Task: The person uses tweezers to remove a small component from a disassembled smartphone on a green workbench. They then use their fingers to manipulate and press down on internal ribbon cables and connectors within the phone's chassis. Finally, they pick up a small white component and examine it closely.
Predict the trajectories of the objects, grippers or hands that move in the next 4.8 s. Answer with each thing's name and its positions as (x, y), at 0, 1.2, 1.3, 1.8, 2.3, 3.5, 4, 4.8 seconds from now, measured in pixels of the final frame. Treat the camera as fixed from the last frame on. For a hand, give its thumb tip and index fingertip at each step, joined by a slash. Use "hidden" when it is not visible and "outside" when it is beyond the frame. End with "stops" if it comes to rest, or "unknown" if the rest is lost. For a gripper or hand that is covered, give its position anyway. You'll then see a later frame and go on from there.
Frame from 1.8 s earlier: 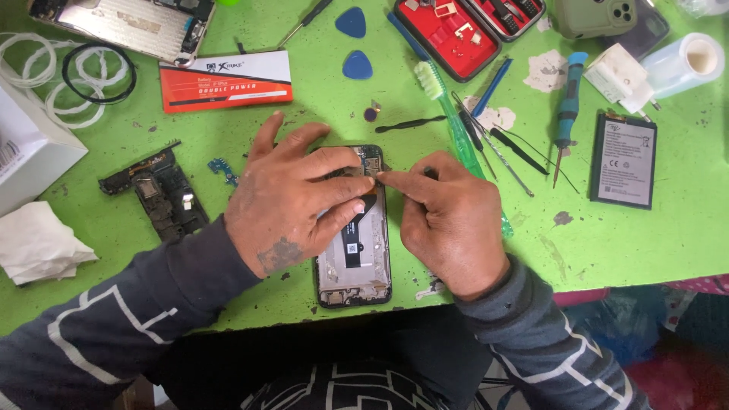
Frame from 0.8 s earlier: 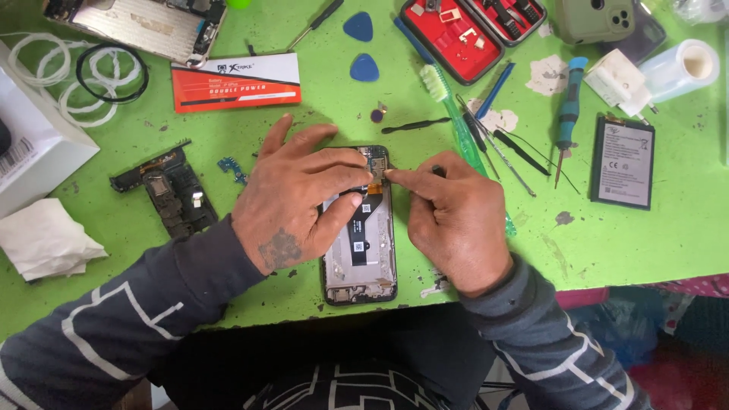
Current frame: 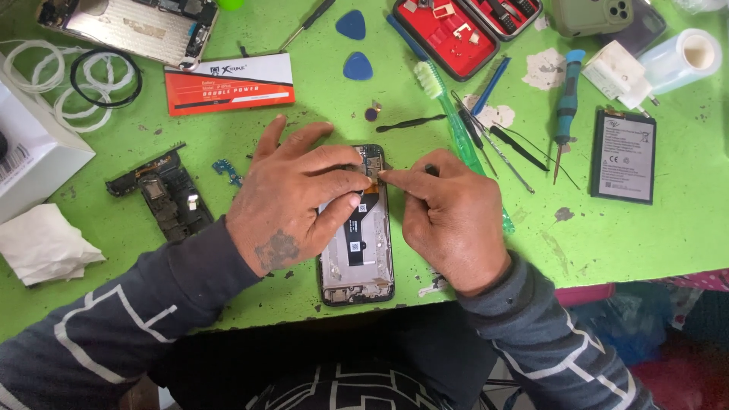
left hand: (353, 197)/(370, 181) (354, 197)/(370, 184) (356, 206)/(372, 188) (371, 191)/(365, 182) (373, 180)/(363, 177) (370, 197)/(367, 185) (371, 203)/(372, 178) (369, 178)/(373, 176)

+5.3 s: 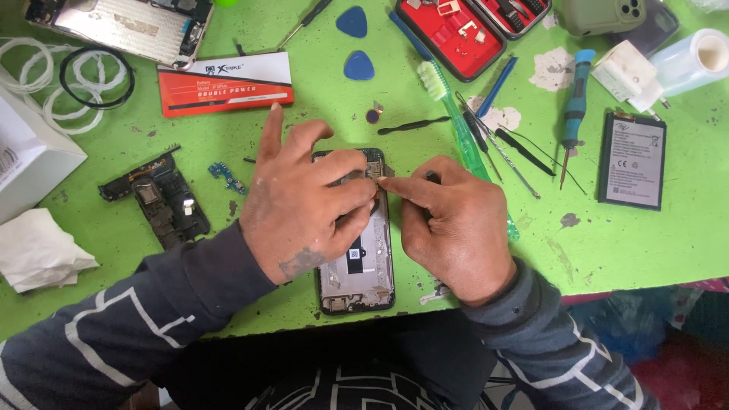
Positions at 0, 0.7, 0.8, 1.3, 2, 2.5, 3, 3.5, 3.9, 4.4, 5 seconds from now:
left hand: (372, 202)/(367, 193) (370, 210)/(368, 187) (370, 209)/(366, 191) (366, 205)/(375, 178) (362, 203)/(370, 185) (356, 217)/(364, 183) (351, 221)/(365, 187) (347, 223)/(357, 189) (353, 217)/(361, 188) stops
right hand: (408, 193)/(387, 182) (412, 196)/(383, 184) (408, 195)/(385, 182) (409, 191)/(386, 182) (405, 195)/(384, 182) (409, 200)/(380, 181) (409, 207)/(374, 184) (405, 206)/(373, 183) (409, 208)/(376, 185) (408, 199)/(383, 184) (413, 201)/(376, 185)

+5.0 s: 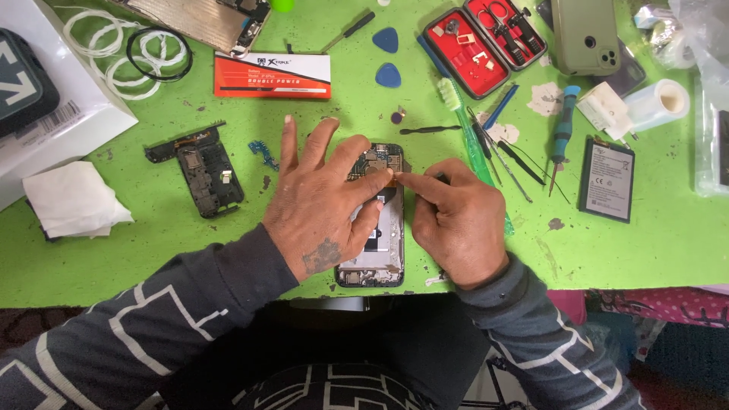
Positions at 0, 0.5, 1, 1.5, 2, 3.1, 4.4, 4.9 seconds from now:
black ribbon cable with orange connector: (378, 221) (378, 205) stops
left hand: (377, 204)/(384, 176) (389, 210)/(389, 173) (385, 206)/(386, 177) (387, 210)/(387, 178) (393, 207)/(393, 175) (395, 214)/(388, 179) (404, 212)/(391, 179) (401, 207)/(386, 178)

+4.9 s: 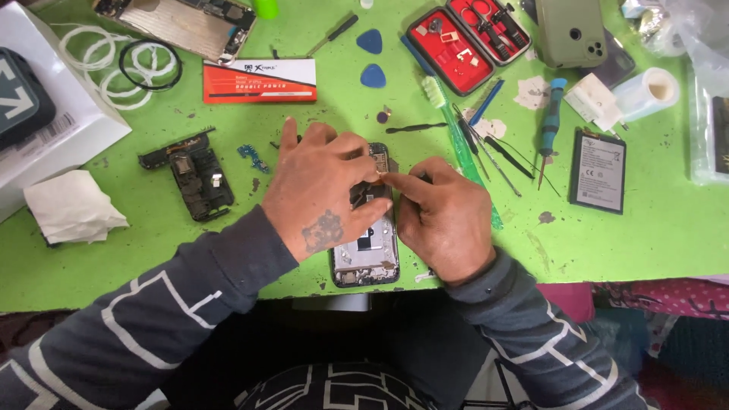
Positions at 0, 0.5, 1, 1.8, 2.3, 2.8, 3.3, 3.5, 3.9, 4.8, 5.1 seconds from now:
black ribbon cable with orange connector: (364, 203) (366, 223) (366, 228) (365, 209) (364, 213) (365, 218) (365, 209) (365, 211) (364, 212) (363, 220) (363, 211)
left hand: (389, 204)/(375, 176) (384, 201)/(380, 175) (387, 205)/(376, 175) (373, 186)/(372, 174) (371, 191)/(375, 178) (381, 195)/(376, 175) (373, 187)/(372, 175) (372, 187)/(378, 175) (375, 190)/(380, 174) (373, 202)/(374, 184) (369, 193)/(374, 183)
right hand: (405, 192)/(385, 176) (407, 190)/(387, 174) (395, 190)/(382, 175) (412, 186)/(393, 170) (419, 182)/(396, 173) stops

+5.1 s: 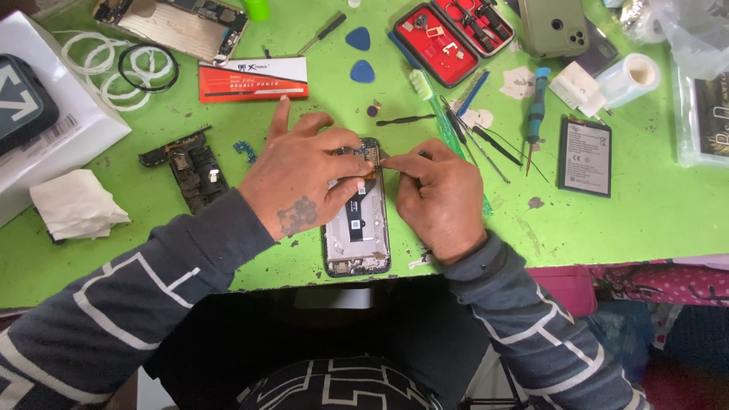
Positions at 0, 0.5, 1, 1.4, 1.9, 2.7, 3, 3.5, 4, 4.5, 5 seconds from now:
black ribbon cable with orange connector: (355, 202) (356, 202) (355, 203) (355, 212) (357, 216) (357, 203) stops
left hand: (360, 183)/(365, 173) (357, 180)/(365, 166) (358, 188)/(370, 167) (363, 190)/(369, 171) (375, 198)/(363, 186) (356, 172)/(368, 171) (366, 161)/(367, 162) (365, 168)/(370, 155) (366, 160)/(372, 141) (373, 157)/(371, 137) (371, 161)/(368, 136)

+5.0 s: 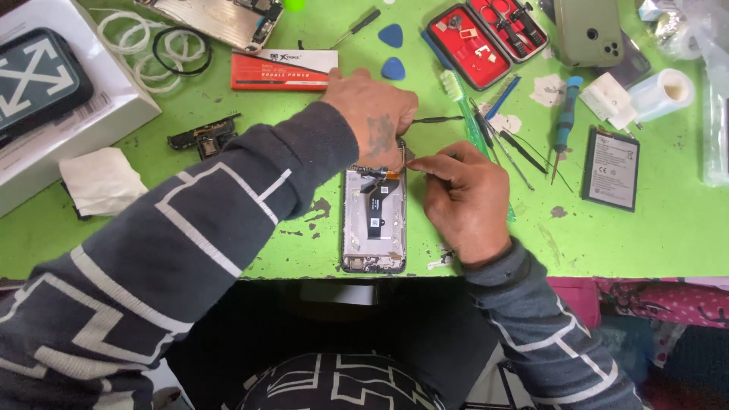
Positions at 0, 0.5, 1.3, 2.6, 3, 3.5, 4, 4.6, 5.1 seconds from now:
left hand: (396, 162)/(395, 136) (386, 130)/(394, 114) (374, 246)/(374, 205) (366, 222)/(363, 190) (367, 223)/(364, 191) (394, 207)/(386, 173) (401, 198)/(386, 178) (356, 162)/(358, 147) (342, 100)/(337, 95)
right hand: (435, 171)/(411, 163) (429, 173)/(406, 164) (417, 198)/(386, 187) (414, 195)/(384, 186) (428, 180)/(405, 168) (428, 183)/(402, 169) (446, 173)/(415, 146) (436, 167)/(419, 143) (462, 95)/(426, 72)

